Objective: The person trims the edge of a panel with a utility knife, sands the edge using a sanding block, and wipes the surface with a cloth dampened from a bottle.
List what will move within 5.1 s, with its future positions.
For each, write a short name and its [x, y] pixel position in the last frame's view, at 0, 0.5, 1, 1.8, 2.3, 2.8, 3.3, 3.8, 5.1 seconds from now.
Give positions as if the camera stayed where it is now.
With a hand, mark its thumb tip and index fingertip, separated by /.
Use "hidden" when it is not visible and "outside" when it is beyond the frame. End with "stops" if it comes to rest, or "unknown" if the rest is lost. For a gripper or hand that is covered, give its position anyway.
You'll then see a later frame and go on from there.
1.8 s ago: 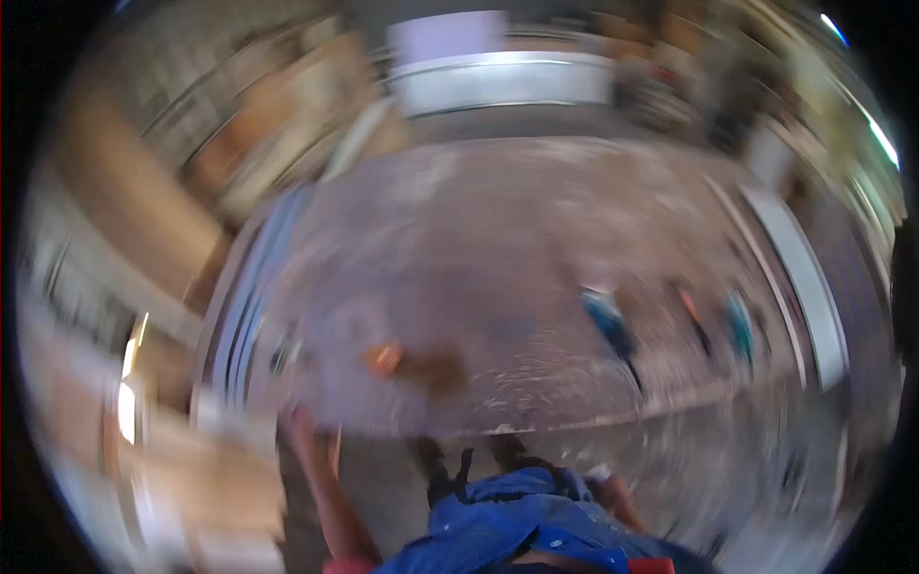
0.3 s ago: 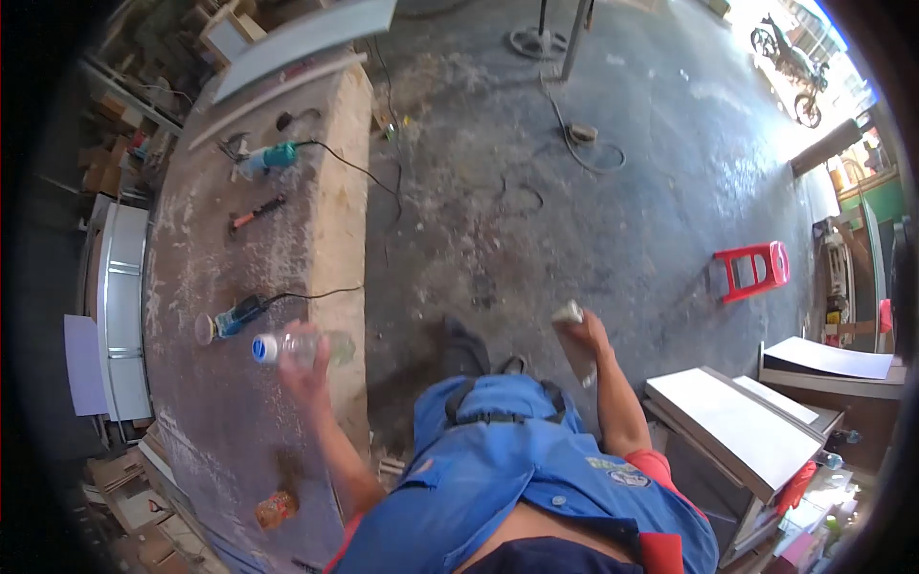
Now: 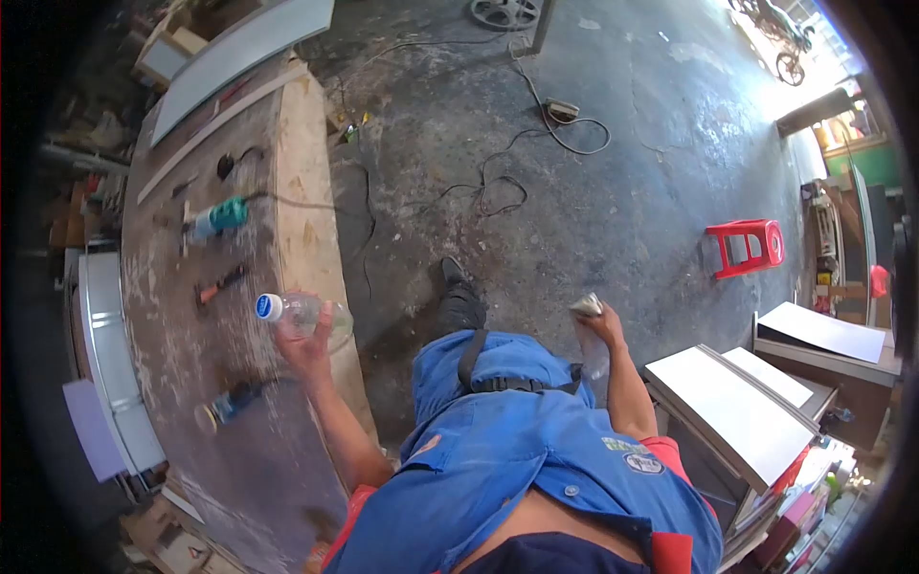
clear plastic bottle with blue cap: [304, 316] [356, 15] outside outside outside outside [234, 12] [239, 45] [239, 45]
folded white cloth: [590, 330] [604, 191] outside outside outside outside [251, 6] [180, 65] [176, 72]
left hand: [327, 302]/[304, 290] [360, 56]/[340, 47] outside outside outside outside [238, 27]/[235, 35] [244, 54]/[237, 60] [242, 54]/[235, 60]
right hand: [577, 315]/[588, 304] [594, 183]/[598, 184] outside outside outside outside [254, 13]/[244, 18] [176, 77]/[168, 80] [169, 79]/[164, 79]

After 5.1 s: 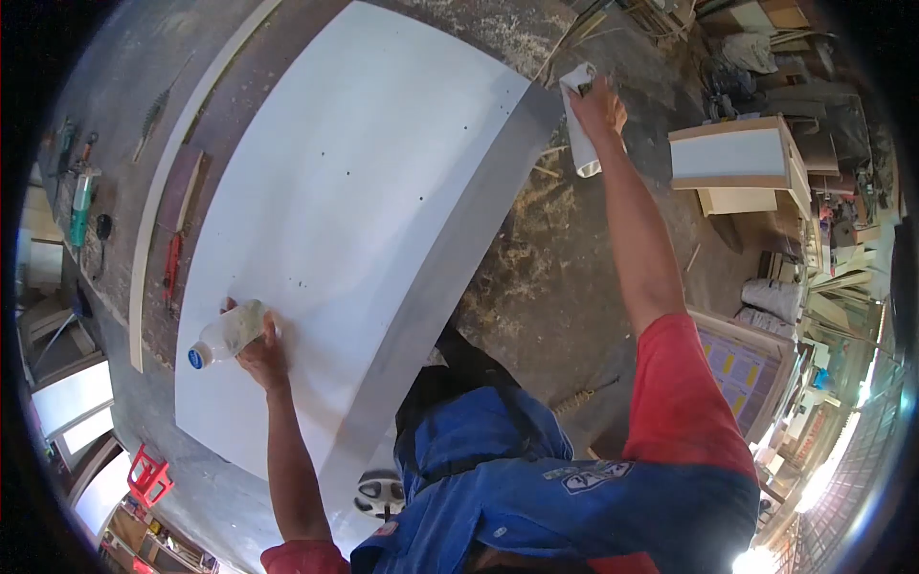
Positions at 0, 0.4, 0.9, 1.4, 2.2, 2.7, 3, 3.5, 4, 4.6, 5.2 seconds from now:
clear plastic bottle with blue cap: [233, 331] [232, 329] [233, 333] [231, 335] [233, 333] [233, 332] [232, 329] [231, 327] [233, 305] [234, 309] [230, 334]
folded white cloth: [580, 118] [575, 147] [544, 165] [529, 177] [560, 122] [572, 134] [592, 124] [551, 138] [402, 298] [448, 282] [561, 104]
right hand: [568, 91]/[595, 82] [564, 127]/[590, 113] [537, 137]/[560, 112] [519, 149]/[534, 118] [549, 96]/[574, 82] [558, 96]/[583, 87] [577, 98]/[600, 91] [527, 104]/[548, 90] [403, 308]/[401, 283] [443, 289]/[456, 264] [538, 72]/[565, 56]

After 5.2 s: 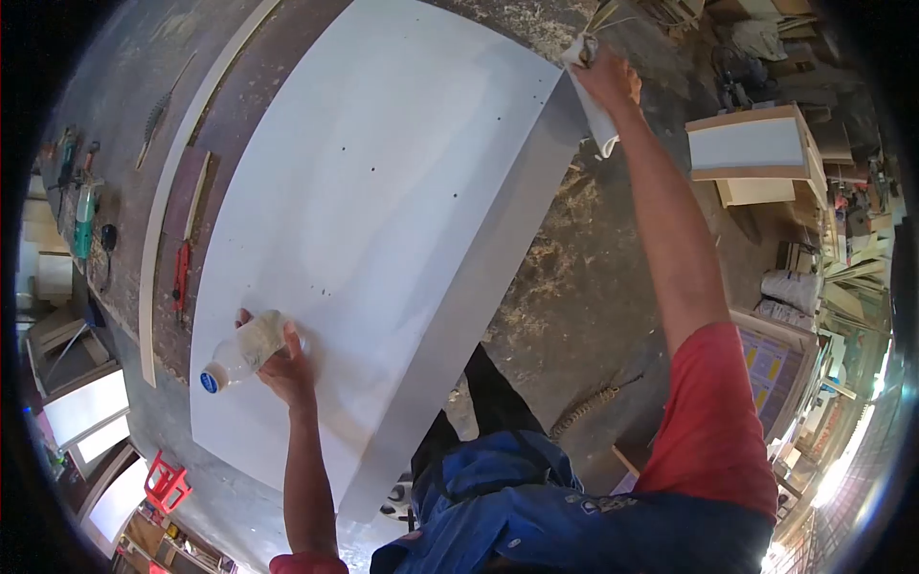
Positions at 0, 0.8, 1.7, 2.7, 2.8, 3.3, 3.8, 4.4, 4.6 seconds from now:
clear plastic bottle with blue cap: [247, 349] [255, 304] [247, 352] [256, 468] [266, 507] outside outside [236, 447] [232, 378]
folded white cloth: [592, 95] [389, 486] [598, 109] [383, 504] [362, 523] [424, 565] [410, 566] [390, 518] [377, 490]
left hand: [286, 320]/[249, 311] [294, 317]/[243, 310] [283, 329]/[249, 312] [292, 476]/[270, 458] [299, 513]/[282, 499] outside outside/[343, 571] [266, 461]/[239, 437] [263, 397]/[241, 375]
right hand: [566, 61]/[593, 44] [390, 473]/[381, 458] [575, 75]/[604, 63] [360, 500]/[350, 492] [358, 520]/[350, 512] [427, 570]/[420, 550] [407, 572]/[404, 552] [378, 516]/[382, 509] [373, 487]/[375, 474]

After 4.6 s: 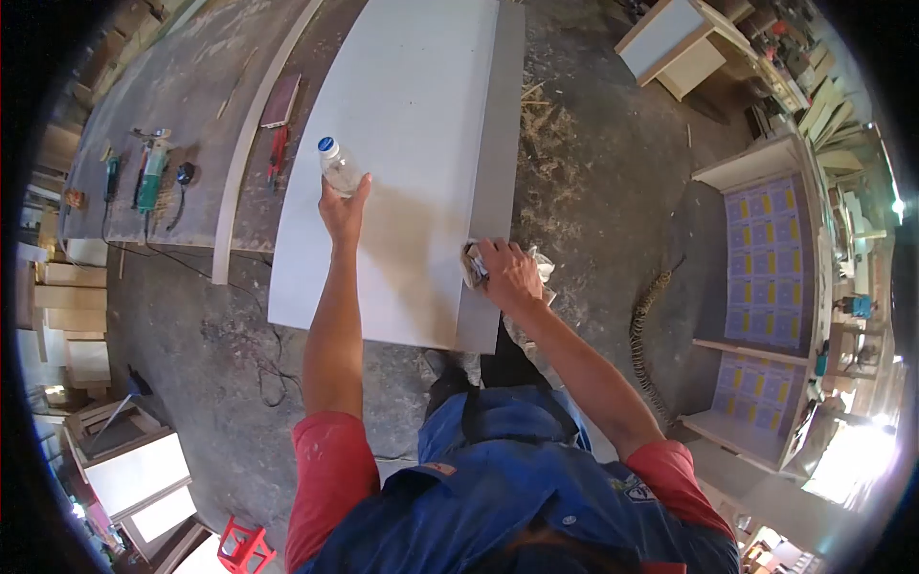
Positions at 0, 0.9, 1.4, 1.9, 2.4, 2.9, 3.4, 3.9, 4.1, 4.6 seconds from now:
clear plastic bottle with blue cap: [339, 166] [345, 162] hidden hidden hidden [354, 178] [353, 168] [349, 162] [349, 163] hidden
folded white cloth: [491, 268] [481, 186] [479, 278] [492, 336] [527, 356] [514, 342] [522, 375] [503, 200] [538, 181] [472, 304]
right hand: [486, 272]/[484, 233] [481, 196]/[483, 168] [475, 303]/[479, 277] [501, 347]/[505, 325] [525, 361]/[534, 342] [516, 355]/[527, 330] [521, 387]/[529, 366] [505, 207]/[509, 181] [510, 137]/[514, 117] [484, 311]/[484, 280]

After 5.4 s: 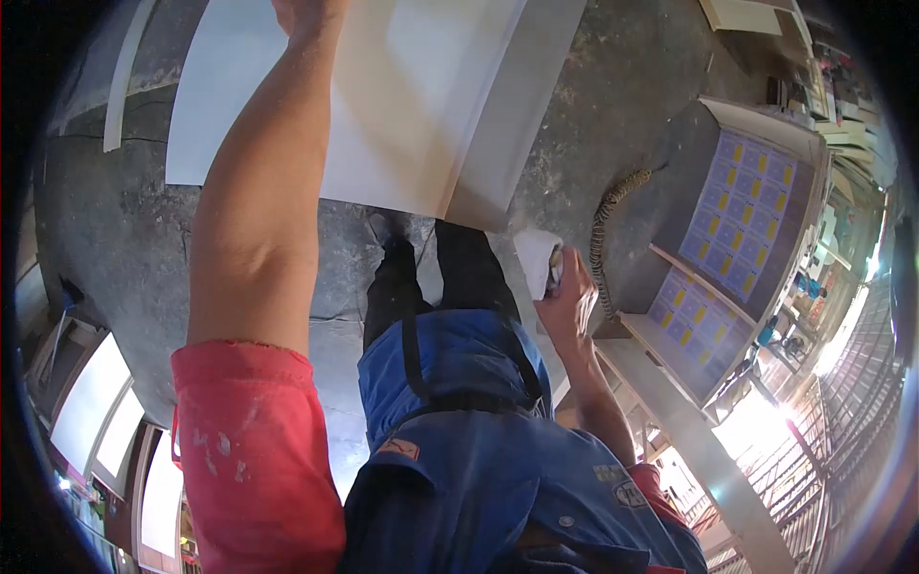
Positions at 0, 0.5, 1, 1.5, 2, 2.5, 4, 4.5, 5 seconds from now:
folded white cloth: [538, 261] [520, 161] [491, 241] [534, 290] [543, 53] [608, 13] outside [522, 66] [521, 304]
right hand: [530, 275]/[548, 254] [529, 178]/[549, 151] [504, 244]/[518, 208] [527, 299]/[538, 274] [549, 72]/[568, 42] outside outside [522, 70]/[525, 36] [516, 300]/[516, 270]

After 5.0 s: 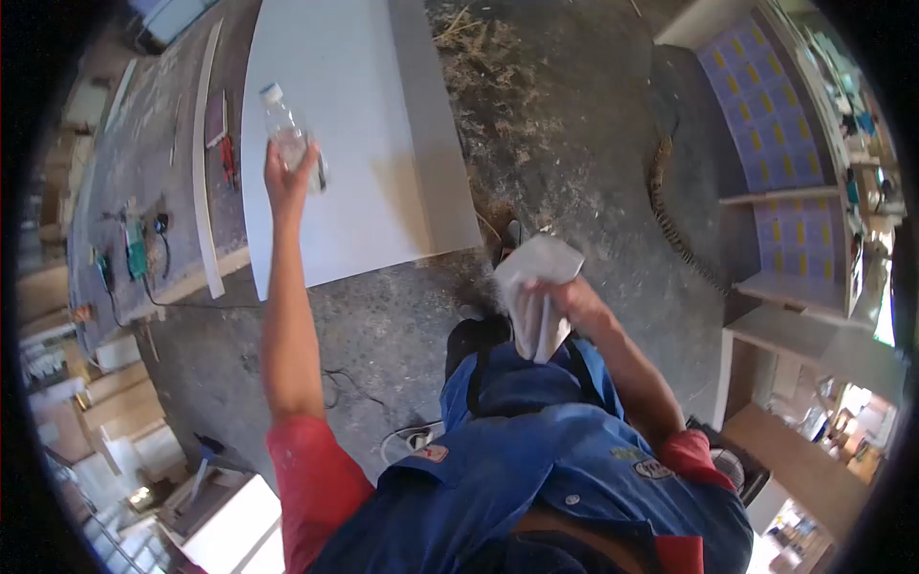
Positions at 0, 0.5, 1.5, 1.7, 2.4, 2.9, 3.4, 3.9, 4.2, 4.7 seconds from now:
clear plastic bottle with blue cap: [292, 136] [484, 309] [340, 145] [303, 95] [301, 107] [305, 106] [307, 104] [303, 110] [301, 102] [312, 87]
folded white cloth: [536, 287] [572, 242] [489, 176] [473, 159] outside outside outside outside outside [432, 91]
left hand: [317, 144]/[296, 126] [478, 351]/[467, 280] [376, 143]/[342, 133] [331, 82]/[296, 87] [333, 89]/[308, 93] [328, 96]/[300, 89] [334, 90]/[300, 98] [332, 93]/[300, 94] [332, 85]/[308, 92] [338, 77]/[302, 92]
right hand: [524, 284]/[518, 264] [589, 215]/[566, 193] [474, 186]/[463, 164] [437, 176]/[424, 160] outside outside outside outside [418, 1]/outside [445, 96]/[426, 70]

